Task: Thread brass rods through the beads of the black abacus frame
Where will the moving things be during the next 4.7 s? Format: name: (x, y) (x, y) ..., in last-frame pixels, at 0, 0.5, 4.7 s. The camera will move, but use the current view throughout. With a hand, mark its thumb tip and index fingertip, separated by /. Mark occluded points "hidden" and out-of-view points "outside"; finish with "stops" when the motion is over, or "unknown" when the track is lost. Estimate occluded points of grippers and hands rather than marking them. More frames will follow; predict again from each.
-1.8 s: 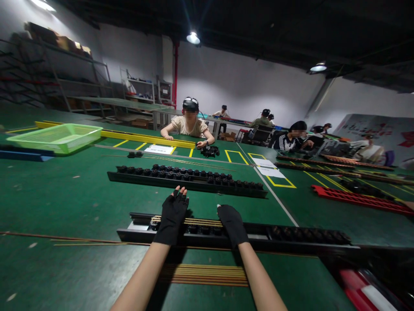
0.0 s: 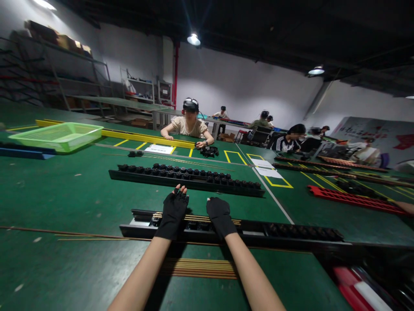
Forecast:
left hand: (176, 194)/(178, 186) (175, 194)/(178, 187) (192, 206)/(191, 209)
right hand: (211, 201)/(211, 204) (203, 204)/(201, 206) (207, 188)/(204, 187)

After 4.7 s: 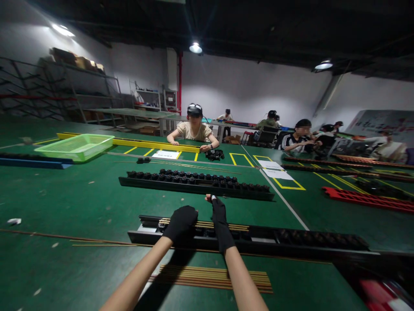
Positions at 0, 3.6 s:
left hand: (198, 209)/(198, 212) (207, 206)/(204, 207)

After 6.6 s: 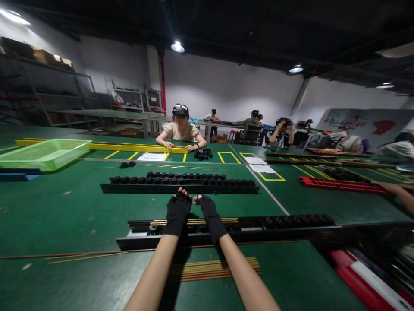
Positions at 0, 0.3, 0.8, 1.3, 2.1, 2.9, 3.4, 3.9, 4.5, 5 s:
right hand: (191, 197)/(194, 197) (209, 195)/(208, 198) (207, 206)/(206, 209) (211, 195)/(211, 199) (213, 206)/(211, 208) (223, 208)/(221, 210) (222, 203)/(221, 205) (214, 210)/(212, 212) (214, 207)/(212, 209) (206, 207)/(204, 209)

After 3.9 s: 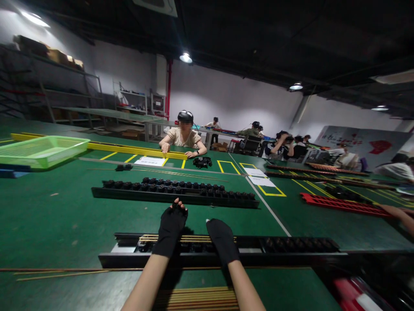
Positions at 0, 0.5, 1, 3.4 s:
left hand: (175, 208)/(175, 202) (175, 208)/(176, 202) (176, 208)/(176, 202) (200, 233)/(196, 240)
right hand: (211, 226)/(209, 229) (211, 223)/(209, 225) (202, 222)/(200, 224) (203, 210)/(196, 209)

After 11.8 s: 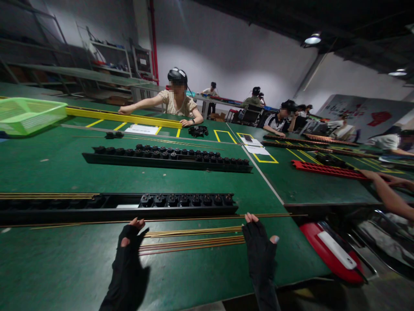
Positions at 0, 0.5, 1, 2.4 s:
thin brass rod: (191, 213) (188, 197) (190, 193) (199, 195)

